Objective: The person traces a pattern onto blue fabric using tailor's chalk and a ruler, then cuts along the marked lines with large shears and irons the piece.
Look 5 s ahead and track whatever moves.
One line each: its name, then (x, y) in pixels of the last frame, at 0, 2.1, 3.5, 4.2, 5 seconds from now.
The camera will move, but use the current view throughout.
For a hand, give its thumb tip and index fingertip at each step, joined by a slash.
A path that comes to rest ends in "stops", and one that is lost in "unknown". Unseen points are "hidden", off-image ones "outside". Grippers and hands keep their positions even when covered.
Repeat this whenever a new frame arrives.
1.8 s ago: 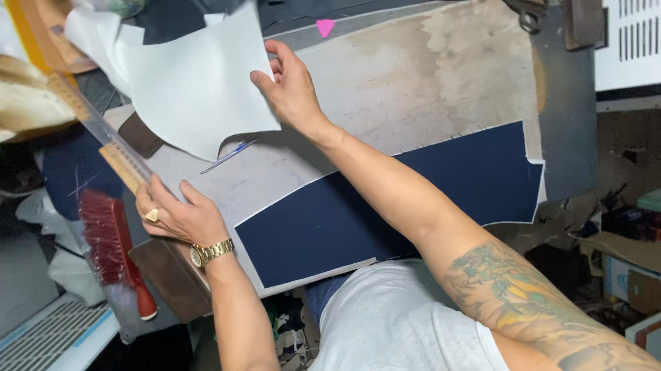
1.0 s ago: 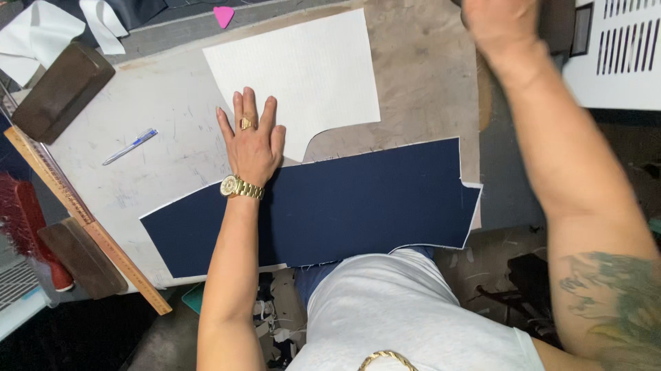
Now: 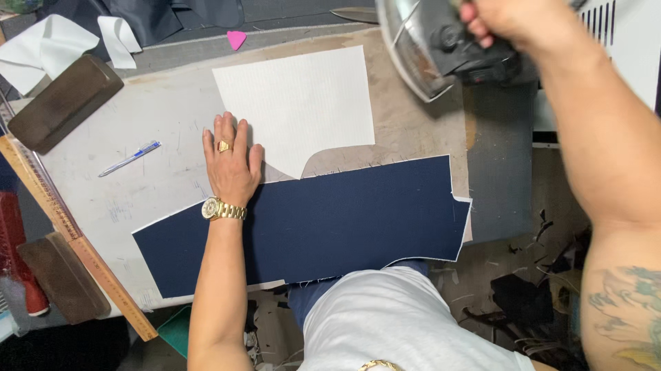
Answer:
black clothes iron: (454, 46) (336, 74) stops
red hand brush: (12, 247) (12, 247) (3, 234) (93, 208) (93, 208)
clear curved ruler: hidden hidden (3, 285) outside (57, 286)
left hand: (257, 144)/(245, 122) (209, 206)/(197, 193) (41, 287)/(25, 290) (29, 269)/outside outside

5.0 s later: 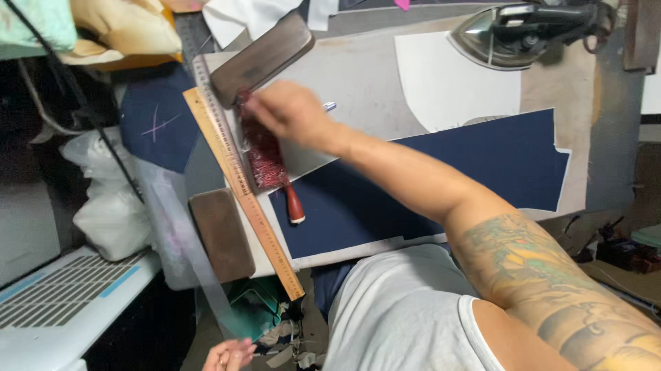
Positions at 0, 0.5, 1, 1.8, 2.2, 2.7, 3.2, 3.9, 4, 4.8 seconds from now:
clear curved ruler: (191, 247) (260, 226) (370, 198) (567, 208) (568, 199) (579, 191) (574, 186) (579, 187) stops
pink tailor's chalk: (402, 4) hidden hidden (540, 267) (555, 257) (556, 239) (608, 185) (597, 218) (595, 219) (565, 231)
left hand: (236, 348)/(238, 338) (279, 340)/(277, 329) (410, 328)/(405, 324) (555, 234)/(550, 237) (557, 213)/(549, 212) (573, 193)/(570, 169) (568, 199)/(569, 175) (573, 193)/(572, 166) (572, 193)/(572, 166) (577, 195)/(574, 166)

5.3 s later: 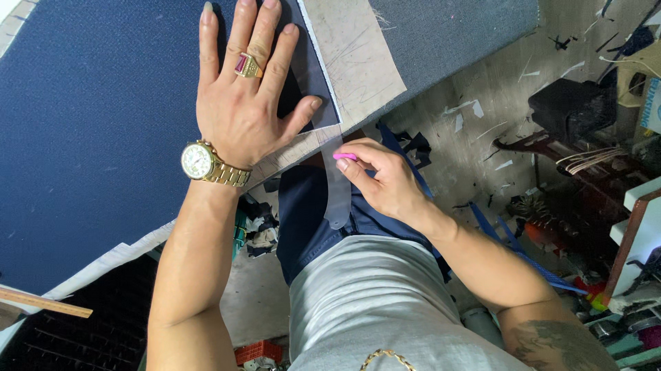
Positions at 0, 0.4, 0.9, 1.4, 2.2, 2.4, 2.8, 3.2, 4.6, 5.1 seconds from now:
pink tailor's chalk: (346, 157) (347, 155) (345, 157) (346, 156) (375, 119) (380, 120) (373, 141) (363, 152) outside outside
right hand: (342, 163)/(334, 155) (346, 160)/(339, 152) (342, 159)/(339, 148) (343, 156)/(341, 149) (370, 137)/(358, 123) (385, 135)/(375, 105) (376, 158)/(364, 134) (368, 169)/(354, 144) outside/(325, 11) unknown

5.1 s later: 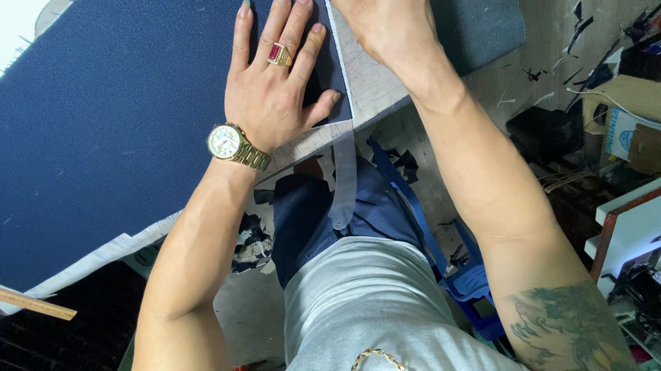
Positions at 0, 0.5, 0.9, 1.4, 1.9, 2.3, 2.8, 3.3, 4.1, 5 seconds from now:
clear curved ruler: (335, 85) (334, 88) (335, 89) (331, 91) (336, 90) (333, 91) (344, 91) (341, 91) (347, 96) (345, 99)
pink tailor's chalk: (333, 2) (328, 6) (328, 8) (329, 12) (330, 16) (348, 44) (333, 27) (350, 72) (362, 93) (354, 90)

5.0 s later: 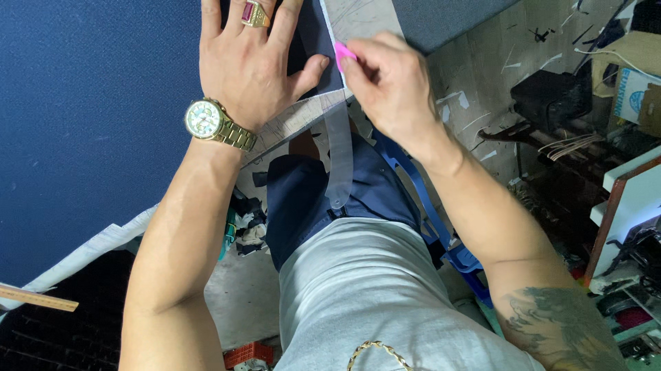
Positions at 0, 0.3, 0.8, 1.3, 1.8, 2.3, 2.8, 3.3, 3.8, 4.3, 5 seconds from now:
clear curved ruler: (325, 56) (327, 62) (289, 101) (245, 141) outside outside outside outside outside outside outside
pink tailor's chalk: (344, 54) (369, 97) outside outside outside (251, 17) (274, 71) (333, 81) outside (233, 41) (157, 67)
left hand: (329, 53)/outside (327, 55)/outside (325, 130)/(287, 120) (275, 176)/(238, 162) (77, 333)/(33, 360) outside outside outside outside outside outside
right hand: (339, 62)/(344, 73) (364, 103)/(359, 105) outside outside outside (240, 15)/(255, 19) (268, 70)/(279, 75) (326, 82)/(332, 83) outside (222, 42)/(232, 45) (146, 67)/(160, 70)

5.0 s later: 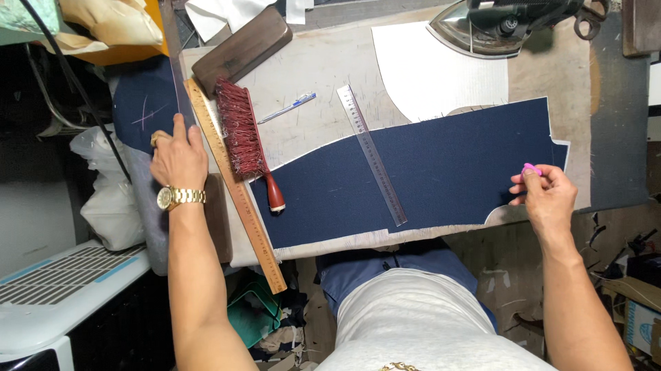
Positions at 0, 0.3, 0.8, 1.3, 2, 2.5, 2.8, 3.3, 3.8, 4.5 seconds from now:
clear curved ruler: (180, 103) (179, 107) (189, 145) (189, 145) (189, 145) (189, 145) (189, 145) hidden hidden hidden
pink tailor's chalk: (531, 170) (538, 180) (547, 187) (608, 168) (632, 142) (596, 158) (597, 158) (602, 157) (605, 154) (596, 128)
steel ruler: (372, 155) (372, 155) (372, 155) (392, 185) (462, 201) (520, 180) (522, 179) (519, 174) (527, 141) (533, 140)
left hand: (193, 127)/(178, 114) (187, 137)/(166, 123) (271, 175)/(269, 166) (425, 213)/(422, 206) (501, 232)/(499, 233) (538, 189)/(534, 183) (551, 177)/(552, 154) (539, 173)/(536, 142) (556, 147)/(546, 110) (564, 143)/(545, 110)
right hand: (527, 168)/(525, 171) (534, 179)/(531, 181) (543, 186)/(539, 187) (607, 167)/(602, 170) (631, 143)/(625, 144) (594, 159)/(592, 156) (594, 158)/(592, 156) (598, 156)/(597, 153) (605, 155)/(598, 151) (599, 129)/(593, 130)

